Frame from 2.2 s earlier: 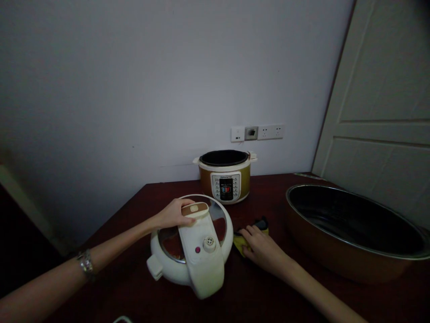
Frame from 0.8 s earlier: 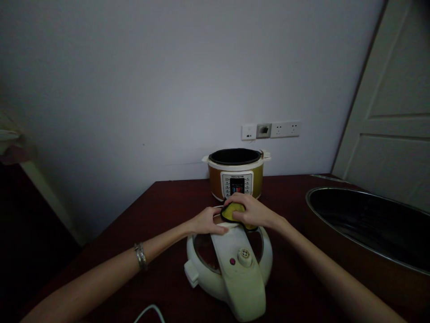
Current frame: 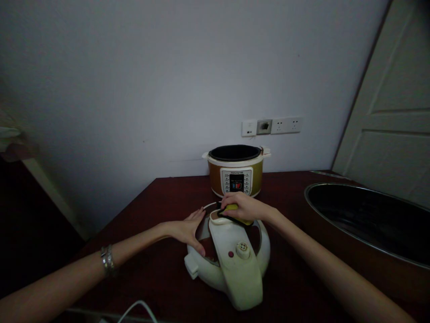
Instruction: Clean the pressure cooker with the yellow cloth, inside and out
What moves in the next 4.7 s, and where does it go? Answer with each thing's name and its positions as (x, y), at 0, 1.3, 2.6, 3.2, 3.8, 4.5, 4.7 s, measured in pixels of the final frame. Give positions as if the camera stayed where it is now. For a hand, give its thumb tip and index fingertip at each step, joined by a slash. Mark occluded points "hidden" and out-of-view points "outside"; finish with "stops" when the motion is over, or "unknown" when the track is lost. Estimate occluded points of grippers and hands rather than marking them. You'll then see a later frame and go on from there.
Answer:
yellow cloth with dark edging: (234, 211) (221, 212) (260, 221) (255, 220) (250, 234) (259, 235) (232, 235)
left hand: (203, 259)/(207, 210) (204, 259)/(208, 210) (204, 257)/(210, 210) (229, 219)/(230, 211) (229, 220)/(231, 208) (229, 221)/(232, 210) (227, 215)/(234, 212)
right hand: (223, 214)/(221, 213) (212, 219)/(210, 218) (247, 214)/(244, 209) (247, 225)/(243, 222) (254, 243)/(240, 238) (261, 237)/(248, 236) (237, 237)/(225, 234)

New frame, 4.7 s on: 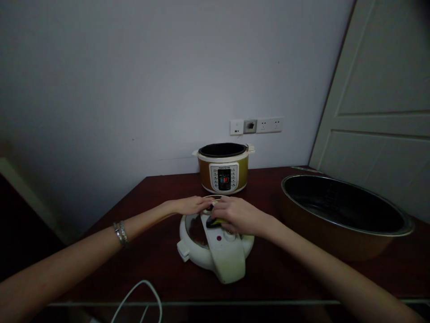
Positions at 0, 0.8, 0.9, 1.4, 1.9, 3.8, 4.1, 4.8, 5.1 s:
yellow cloth with dark edging: (218, 221) (231, 223) (227, 223) (241, 234) (239, 257) (232, 224) (226, 216) (232, 201) (228, 197)
left hand: (214, 205)/(221, 202) (213, 206)/(219, 201) (213, 207)/(219, 202) (213, 206)/(219, 203) (213, 207)/(219, 202) (192, 233)/(193, 203) stops
right hand: (222, 222)/(212, 221) (234, 222)/(221, 224) (230, 224)/(217, 227) (249, 241)/(236, 233) (234, 286)/(222, 281) (215, 228)/(214, 230) (202, 229)/(203, 232) (224, 194)/(222, 192) (223, 198)/(219, 196)

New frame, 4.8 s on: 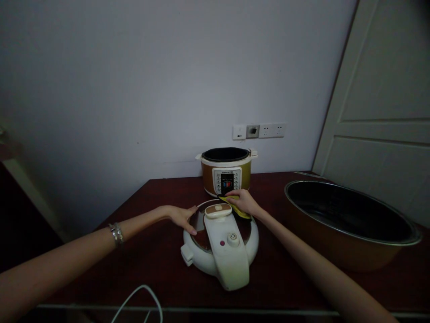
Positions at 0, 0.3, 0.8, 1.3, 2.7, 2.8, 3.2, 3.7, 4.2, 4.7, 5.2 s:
yellow cloth with dark edging: (235, 205) (232, 201) (254, 242) (244, 210) (232, 202) (230, 202) (217, 200) (197, 206) (184, 238) (194, 250) (188, 231)
left hand: (196, 237)/(199, 206) (197, 237)/(199, 206) (196, 236)/(198, 207) (196, 237)/(198, 206) (230, 204)/(236, 199) (229, 205)/(236, 199) (216, 202)/(219, 200) (199, 208)/(199, 208) (184, 244)/(185, 237) (188, 268)/(197, 263) (179, 239)/(186, 232)
right hand: (228, 198)/(225, 196) (226, 202)/(223, 200) (252, 246)/(246, 228) (243, 208)/(240, 203) (214, 220)/(206, 214) (213, 218)/(204, 215) stops

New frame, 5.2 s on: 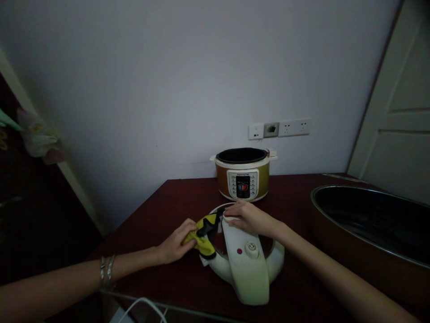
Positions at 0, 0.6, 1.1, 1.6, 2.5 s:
yellow cloth with dark edging: (202, 234) (218, 243) (217, 201) (264, 238) (291, 263)
left hand: (194, 242)/(200, 234) (213, 258)/(218, 254) (217, 204)/(219, 197) (235, 210)/(236, 202) (252, 219)/(244, 213)
right hand: (229, 223)/(223, 219) (232, 220)/(224, 211) (232, 206)/(229, 184) (262, 248)/(254, 226) (302, 278)/(284, 260)

